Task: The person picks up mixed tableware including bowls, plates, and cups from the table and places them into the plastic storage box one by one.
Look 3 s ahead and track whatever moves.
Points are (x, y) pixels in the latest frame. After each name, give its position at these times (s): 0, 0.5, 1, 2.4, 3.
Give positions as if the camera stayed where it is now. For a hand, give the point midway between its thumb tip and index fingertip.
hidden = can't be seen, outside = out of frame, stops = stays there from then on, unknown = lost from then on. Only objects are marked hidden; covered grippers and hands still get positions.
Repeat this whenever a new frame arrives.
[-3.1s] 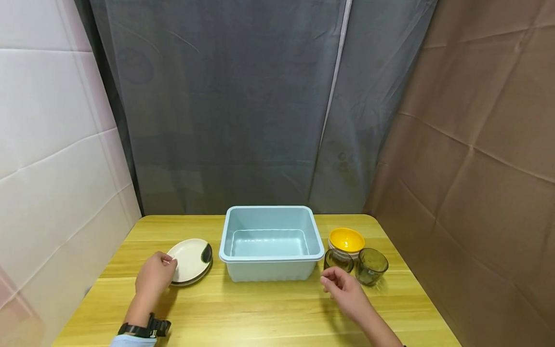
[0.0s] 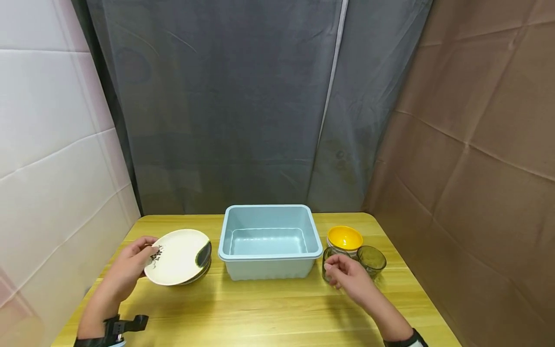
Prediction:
cream plate with dark green patch: (178, 256) (207, 260) (238, 262) (269, 261) (276, 247)
left hand: (165, 244) (195, 246) (226, 247) (256, 247) (227, 244)
right hand: (331, 266) (312, 264) (298, 257) (297, 253) (303, 242)

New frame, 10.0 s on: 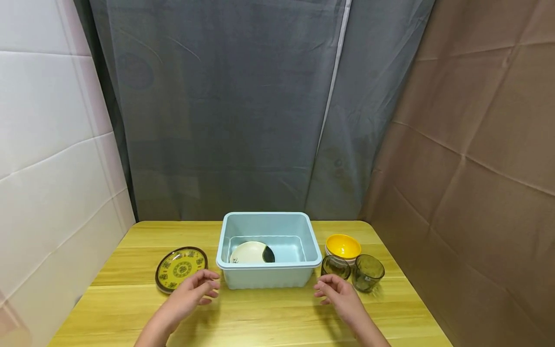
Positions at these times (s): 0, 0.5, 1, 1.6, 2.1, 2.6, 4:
yellow patterned plate with dark rim: (182, 268) (182, 268) (182, 269) (181, 268) (176, 269) (172, 266) (209, 263)
left hand: (222, 281) (173, 260) (166, 271) (165, 271) (158, 269) (156, 260) (198, 253)
right hand: (323, 283) (323, 287) (320, 290) (321, 291) (321, 294) (323, 293) (315, 271)

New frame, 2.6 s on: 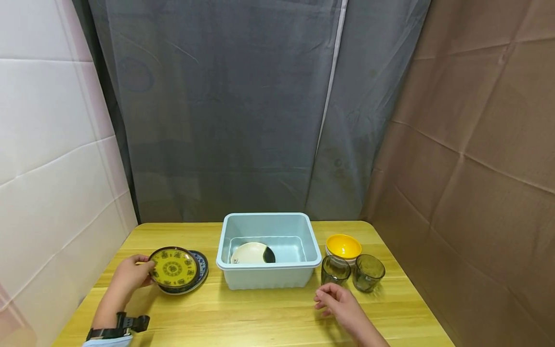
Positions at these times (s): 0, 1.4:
yellow patterned plate with dark rim: (173, 267) (208, 263)
left hand: (157, 261) (198, 254)
right hand: (323, 293) (314, 271)

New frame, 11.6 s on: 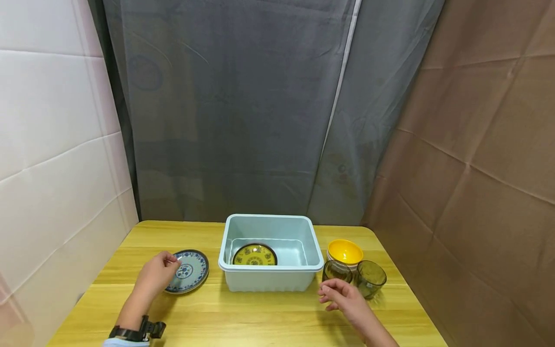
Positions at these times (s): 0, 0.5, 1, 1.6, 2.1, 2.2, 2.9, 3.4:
blue and white floral plate: (185, 271) (184, 271) (183, 271) (179, 269) (173, 265) (172, 264) (183, 268) (213, 276)
left hand: (184, 264) (166, 270) (167, 271) (164, 262) (156, 258) (154, 256) (172, 259) (204, 262)
right hand: (327, 288) (326, 291) (326, 294) (327, 295) (329, 293) (330, 291) (336, 281) (325, 279)

